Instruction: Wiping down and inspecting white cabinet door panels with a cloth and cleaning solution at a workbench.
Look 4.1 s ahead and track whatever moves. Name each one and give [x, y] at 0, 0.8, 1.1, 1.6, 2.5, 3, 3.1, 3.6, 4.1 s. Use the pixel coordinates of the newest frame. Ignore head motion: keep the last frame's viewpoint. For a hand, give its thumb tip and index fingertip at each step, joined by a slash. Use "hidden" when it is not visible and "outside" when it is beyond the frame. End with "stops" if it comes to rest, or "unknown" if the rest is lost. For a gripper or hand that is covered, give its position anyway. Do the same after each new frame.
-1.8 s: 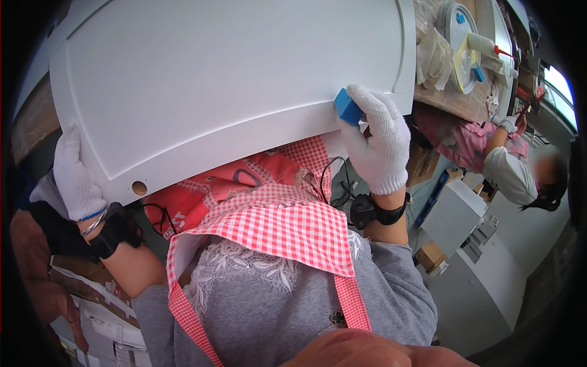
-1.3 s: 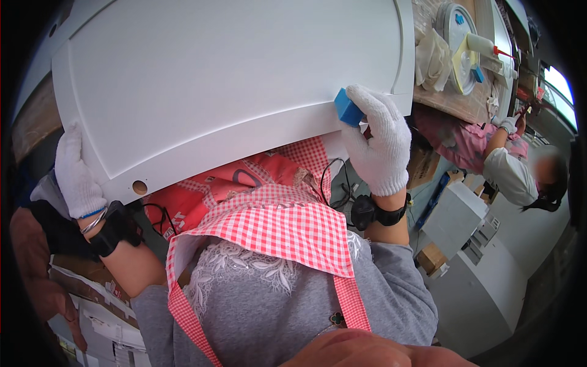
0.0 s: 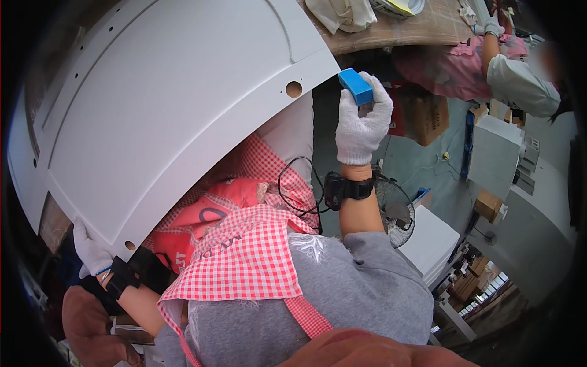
white cabinet door panel: [165, 96] [161, 105] [166, 109] [165, 111] [167, 112] [171, 112] [168, 113] [169, 112] [172, 105]
blue block: [356, 86] [310, 65] [311, 62] [312, 61] [319, 44] [315, 43] [303, 58] [303, 37] outside
left hand: [77, 219]/[83, 209] [80, 221]/[85, 212] [82, 220]/[87, 212] [82, 220]/[87, 213] [82, 221]/[88, 214] [82, 221]/[89, 214] [83, 222]/[89, 215] [83, 225]/[88, 217] [89, 226]/[95, 220]
right hand: [342, 91]/[367, 77] [311, 78]/[307, 50] [313, 76]/[309, 46] [315, 71]/[310, 44] [320, 54]/[317, 24] [314, 54]/[311, 25] [304, 66]/[297, 41] [305, 43]/[300, 18] outside

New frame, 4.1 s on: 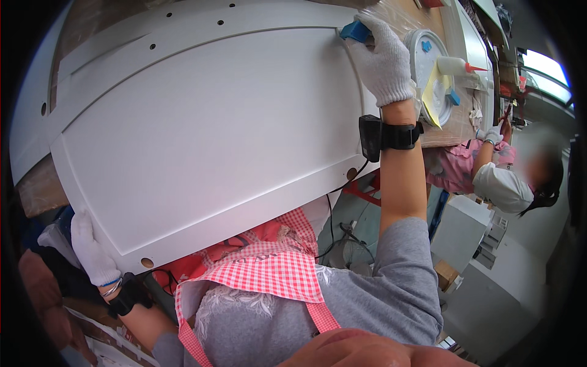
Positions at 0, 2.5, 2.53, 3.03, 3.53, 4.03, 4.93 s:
white cabinet door panel: [211, 124] [118, 198] [119, 199] [147, 193] [218, 130] [209, 116] [206, 126]
blue block: [355, 32] [171, 217] [175, 218] [188, 230] [241, 191] [435, 118] hidden
off-white cloth: [400, 103] [400, 103] [400, 103] [400, 103] [400, 103] [400, 103] [401, 82]
left hand: [83, 213]/[90, 206] [79, 190]/[96, 186] [79, 189]/[96, 186] [84, 185]/[101, 175] [89, 189]/[103, 167] [82, 219]/[85, 193] [89, 223]/[82, 194]
right hand: [350, 39]/[357, 20] [166, 236]/[129, 242] [168, 237]/[131, 242] [187, 251]/[151, 247] [237, 215]/[226, 191] [431, 119]/[446, 113] [402, 78]/[405, 65]

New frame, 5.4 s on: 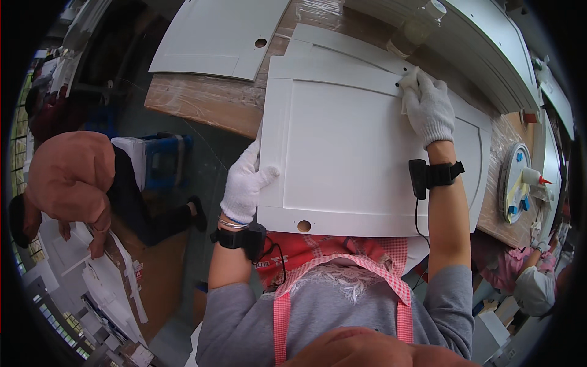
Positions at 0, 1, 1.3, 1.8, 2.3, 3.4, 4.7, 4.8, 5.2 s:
white cabinet door panel: [381, 151] [387, 144] [382, 136] [380, 133] [373, 135] [403, 149] [393, 150] [398, 149] [392, 147]
off-white cloth: [409, 84] [437, 208] [482, 190] [490, 188] [493, 190] [470, 187] [471, 171] [475, 142] [471, 154]
left hand: [278, 166]/[270, 135] [265, 151]/[271, 126] [256, 154]/[260, 128] [256, 153]/[254, 126] [251, 146]/[250, 124] [400, 219]/[417, 191] [401, 224]/[418, 196] stops
right hand: [411, 89]/[418, 74] [421, 217]/[429, 205] [478, 194]/[480, 188] [489, 189]/[498, 184] [488, 192]/[502, 187] [464, 197]/[467, 190] [471, 176]/[472, 169] [476, 147]/[476, 141] [474, 155]/[473, 147]

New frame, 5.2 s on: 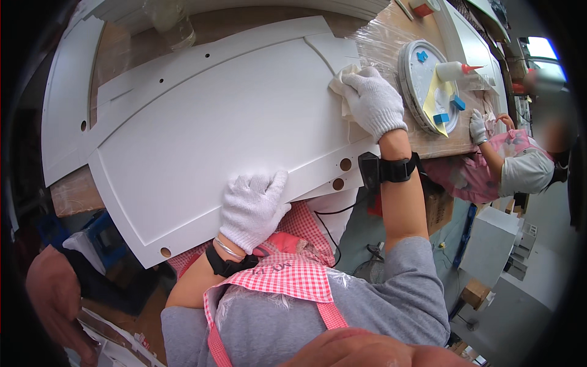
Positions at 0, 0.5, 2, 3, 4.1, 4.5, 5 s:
white cabinet door panel: [227, 136] [222, 132] [194, 74] [255, 2] outside outside outside
off-white cloth: [343, 83] [381, 100] [408, 136] stops
left hand: [284, 208]/[283, 172] [283, 196]/[278, 160] [166, 324]/[140, 276] [50, 99]/[110, 25] outside outside outside
right hand: [344, 82]/[342, 74] [375, 100]/[377, 91] [287, 248]/[267, 223] [410, 114]/[375, 102] [371, 150]/[353, 138] stops

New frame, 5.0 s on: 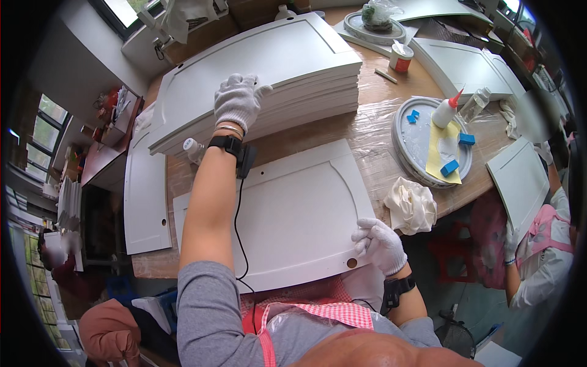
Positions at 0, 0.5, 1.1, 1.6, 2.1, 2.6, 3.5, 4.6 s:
white cabinet door panel: [248, 66] [235, 69] stops
white cabinet door panel: [280, 220] [280, 220] [280, 220] [278, 216] [276, 221] [276, 221] [272, 221] [269, 213]
off-white cloth: [410, 205] [401, 193] [335, 145] [226, 263] [274, 180] [283, 244] [365, 206] [379, 219]
left hand: [269, 87]/[250, 77] [210, 215]/[197, 199] [207, 263]/[190, 254] [207, 271]/[195, 260] [209, 276]/[199, 266] [206, 275]/[191, 265] [206, 270]/[190, 260] [231, 242]/[224, 229]
right hand: [376, 228]/[361, 222] [397, 210]/[410, 190] [335, 158]/[337, 142] [232, 262]/[228, 252] [273, 193]/[273, 180] [289, 258]/[285, 243] [348, 216]/[354, 203] [369, 237]/[375, 227]

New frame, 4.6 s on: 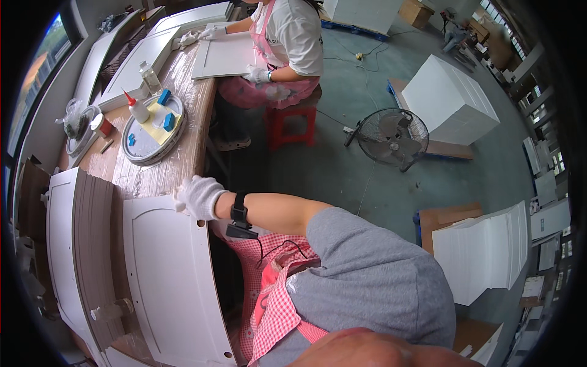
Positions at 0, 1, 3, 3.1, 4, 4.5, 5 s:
white cabinet door panel: [172, 284] [192, 279] [200, 276] stops
off-white cloth: [182, 195] [173, 195] [160, 191] [160, 191] [128, 246] [129, 237] [127, 208]
clear plastic bottle with white cap: [112, 311] [112, 311] [117, 267] [119, 264] [110, 305] [115, 314] [115, 314]
left hand: [190, 325]/[183, 328] [214, 359]/[210, 366] [129, 279]/[107, 274] [130, 278]/[109, 270] [125, 299]/[110, 307] [141, 329]/[127, 337] outside
right hand: [192, 207]/[187, 201] [183, 201]/[172, 193] [168, 195]/[156, 185] [168, 195]/[156, 185] [138, 243]/[134, 241] [137, 240]/[133, 236] [132, 215]/[130, 208]

